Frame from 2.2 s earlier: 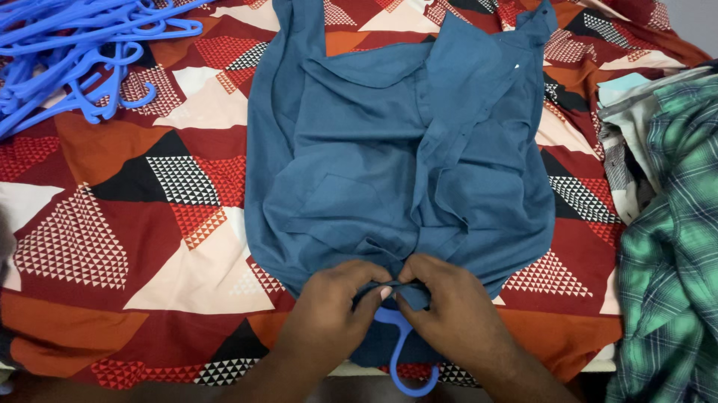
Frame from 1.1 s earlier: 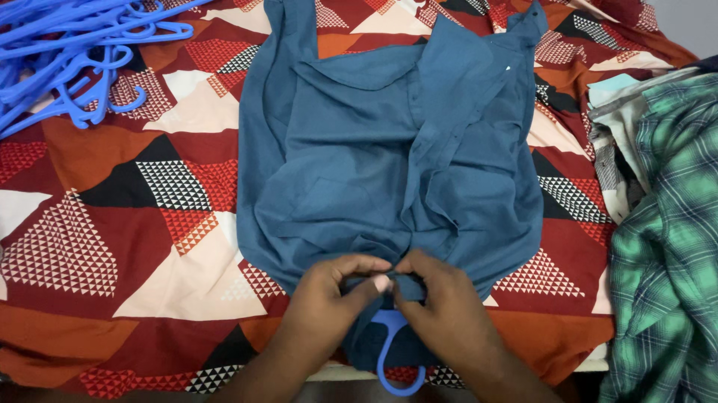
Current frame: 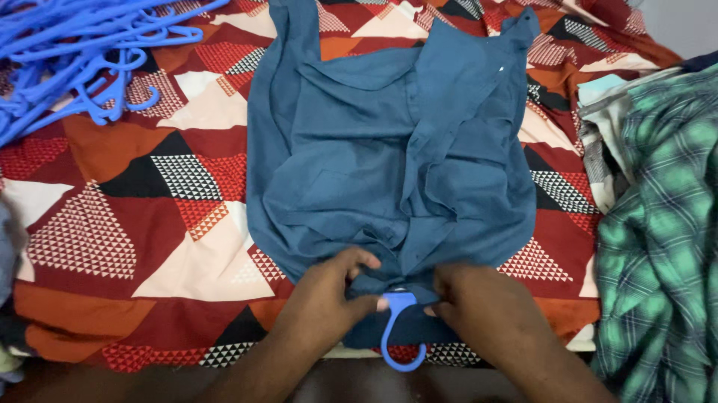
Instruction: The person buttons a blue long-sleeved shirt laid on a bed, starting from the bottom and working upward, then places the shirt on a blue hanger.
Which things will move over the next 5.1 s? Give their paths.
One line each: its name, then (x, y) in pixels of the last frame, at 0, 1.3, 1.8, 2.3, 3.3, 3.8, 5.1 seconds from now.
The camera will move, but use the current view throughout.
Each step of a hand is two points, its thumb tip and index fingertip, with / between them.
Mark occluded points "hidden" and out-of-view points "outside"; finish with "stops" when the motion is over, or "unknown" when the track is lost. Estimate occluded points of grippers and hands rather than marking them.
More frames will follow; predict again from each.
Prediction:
blue long-sleeved shirt: (390, 181) (394, 190) (395, 195) (392, 197) (385, 205) (384, 204) (392, 198)
left hand: (383, 307)/(373, 261) (343, 320)/(334, 291) (336, 343)/(323, 320) (366, 318)/(358, 304) (373, 299)/(362, 292) (371, 289)/(369, 282) (392, 314)/(385, 305)
right hand: (426, 311)/(447, 294) (453, 311)/(464, 300) (459, 335)/(481, 315) (426, 333)/(423, 315) (403, 332)/(397, 310) (391, 340)/(381, 321) (400, 317)/(410, 293)

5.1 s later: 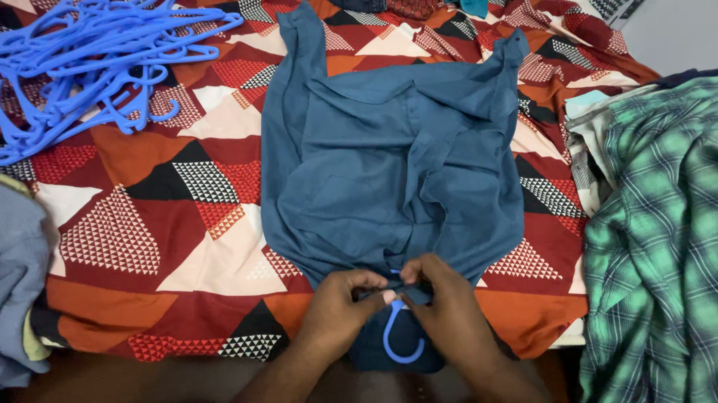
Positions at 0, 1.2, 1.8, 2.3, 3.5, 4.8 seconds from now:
blue long-sleeved shirt: (393, 193) (389, 195) (392, 198) (390, 196) (392, 201) (375, 207)
blue plastic hanger: (396, 305) (396, 305) (396, 305) (396, 305) (394, 328) (396, 335)
left hand: (393, 297)/(387, 290) (385, 294)/(381, 287) (379, 285)/(390, 289) (381, 299)/(386, 297) (288, 218)/(261, 191) (288, 225)/(281, 226)
right hand: (401, 299)/(410, 276) (397, 299)/(402, 288) (397, 302)/(406, 284) (411, 320)/(400, 297) (382, 394)/(382, 375) (467, 243)/(488, 249)

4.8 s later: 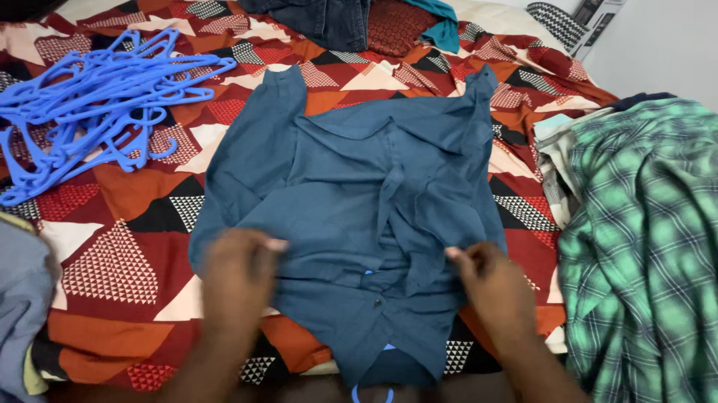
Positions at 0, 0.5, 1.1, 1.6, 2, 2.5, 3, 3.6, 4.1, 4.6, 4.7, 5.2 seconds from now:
blue plastic hanger: (387, 348) (373, 398) (388, 359) (393, 388) (395, 399) (392, 389) stops
left hand: (278, 245)/(271, 245) (359, 241)/(349, 249) (327, 293)/(322, 281) (353, 297)/(340, 283) (379, 309)/(351, 275) (367, 301)/(341, 302) (360, 298)/(357, 275) (360, 288)/(358, 292) (363, 289)/(365, 291) stops
right hand: (451, 255)/(471, 260) (422, 242)/(425, 238) (415, 283)/(426, 277) (402, 290)/(404, 276) (379, 299)/(380, 283) (374, 291)/(375, 284) (379, 300)/(376, 290) (373, 298)/(372, 289) (375, 302)/(373, 289) (372, 287)/(375, 279) (372, 287)/(373, 280) (373, 287)/(379, 282)

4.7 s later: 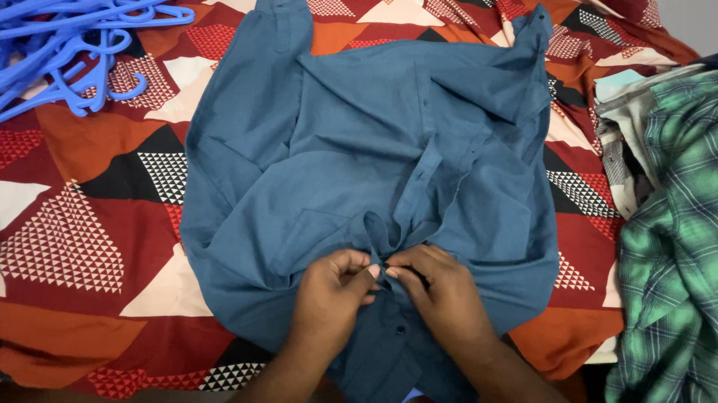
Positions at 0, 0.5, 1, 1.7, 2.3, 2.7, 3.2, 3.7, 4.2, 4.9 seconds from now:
blue long-sleeved shirt: (376, 199) (376, 199) (377, 200) (379, 200) (379, 202) (378, 202) (377, 203) (377, 203) (377, 209) (382, 215)
blue plastic hanger: (413, 394) (413, 394) (413, 394) (413, 394) hidden hidden hidden hidden hidden outside
left hand: (376, 268)/(380, 269) (379, 270)/(382, 267) (380, 268)/(384, 266) (384, 269)/(388, 270) (387, 275)/(385, 276) (384, 275)/(387, 277) (384, 276)/(388, 263) (377, 279)/(374, 275) (307, 214)/(299, 194) (228, 233)/(193, 200)
right hand: (391, 271)/(392, 261) (393, 271)/(400, 264) (392, 275)/(396, 266) (392, 277)/(382, 246) (396, 279)/(389, 265) (398, 278)/(394, 273) (398, 276)/(394, 266) (396, 291)/(395, 279) (465, 236)/(479, 208) (506, 255)/(536, 219)

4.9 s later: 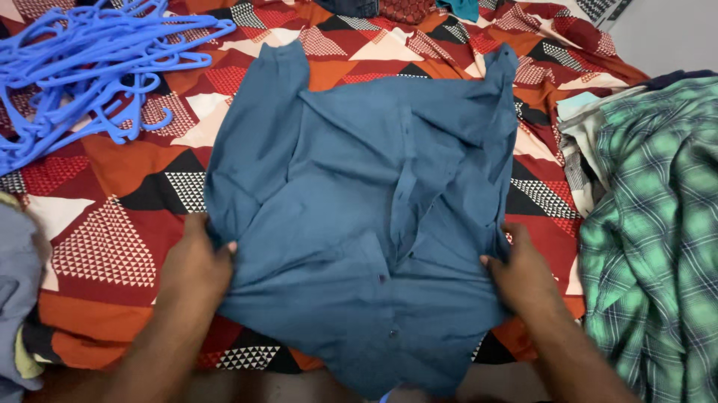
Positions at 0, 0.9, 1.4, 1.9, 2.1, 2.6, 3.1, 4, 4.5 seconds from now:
blue long-sleeved shirt: (368, 224) (365, 219) (358, 214) (362, 216) (359, 222) (359, 228) (366, 223) (355, 237) (357, 234)
left hand: (232, 242)/(202, 214) (354, 192)/(340, 192) (301, 155)/(288, 123) (226, 202)/(200, 190) (207, 213)/(186, 205) (167, 208)/(144, 207) (221, 249)/(221, 231) (361, 273)/(340, 268) (356, 272)/(340, 273)
right hand: (483, 258)/(509, 225) (420, 204)/(423, 185) (390, 169)/(388, 132) (474, 220)/(506, 213) (482, 241)/(510, 225) (490, 261)/(516, 244) (374, 310)/(380, 286) (383, 262)/(376, 253) (361, 270)/(362, 260)

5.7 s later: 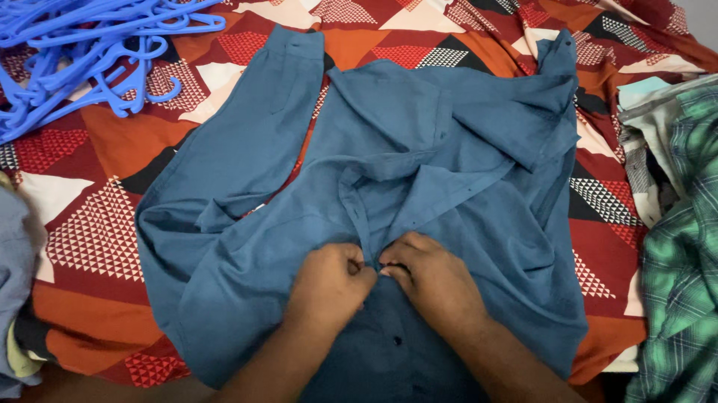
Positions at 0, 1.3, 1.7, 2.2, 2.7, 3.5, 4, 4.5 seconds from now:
left hand: (368, 271)/(361, 279) (373, 263)/(368, 271) (375, 261)/(372, 264) (372, 259)/(378, 267) (382, 268)/(374, 265) (372, 259)/(377, 261) (370, 261)/(373, 255) (376, 273)/(369, 267)

